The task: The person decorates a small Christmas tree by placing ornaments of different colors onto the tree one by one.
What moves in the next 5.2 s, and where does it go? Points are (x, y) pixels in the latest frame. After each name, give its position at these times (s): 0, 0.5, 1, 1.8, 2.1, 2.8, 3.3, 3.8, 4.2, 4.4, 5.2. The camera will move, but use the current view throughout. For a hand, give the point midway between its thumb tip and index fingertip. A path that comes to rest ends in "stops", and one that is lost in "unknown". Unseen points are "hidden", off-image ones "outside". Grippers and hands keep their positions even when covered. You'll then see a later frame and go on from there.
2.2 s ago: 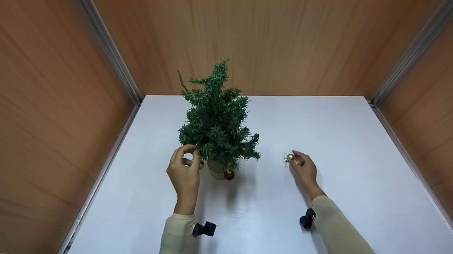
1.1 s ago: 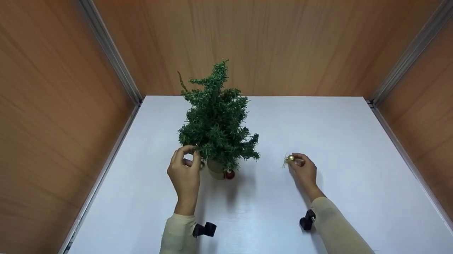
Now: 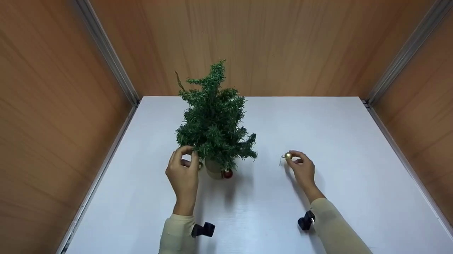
small gold ball ornament: (288, 156) (288, 153) (288, 152) (290, 148) (291, 148) (291, 147) (290, 150) (287, 152) (283, 153) (281, 152) (276, 153)
right hand: (285, 155) (284, 152) (284, 151) (285, 147) (286, 146) (287, 145) (287, 149) (283, 151) (279, 151) (277, 151) (272, 151)

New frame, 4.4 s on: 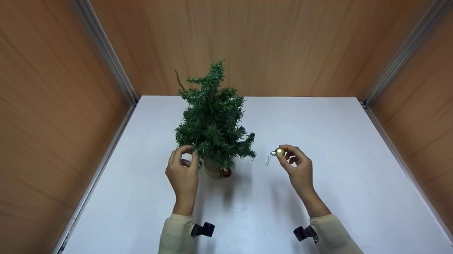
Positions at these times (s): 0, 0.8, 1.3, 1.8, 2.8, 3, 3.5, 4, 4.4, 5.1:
small gold ball ornament: (280, 152) (275, 152) (272, 152) (271, 152) (268, 152) (267, 152) (264, 153) (262, 155) (261, 155) (262, 159)
left hand: (191, 149) (191, 149) (191, 150) (191, 151) (213, 153) (224, 154) (244, 157) (247, 158) (245, 157) (242, 156)

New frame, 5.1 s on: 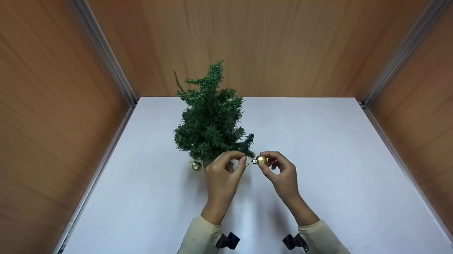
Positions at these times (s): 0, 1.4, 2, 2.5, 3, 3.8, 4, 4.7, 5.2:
small gold ball ornament: (261, 160) hidden (248, 175) (247, 175) (249, 171) (250, 167) (252, 164) stops
left hand: (241, 156) (243, 158) (245, 158) (245, 158) (244, 157) (243, 152) (246, 151) (243, 147) (242, 147)
right hand: (256, 159) (247, 170) (244, 162) (244, 161) (246, 157) unknown

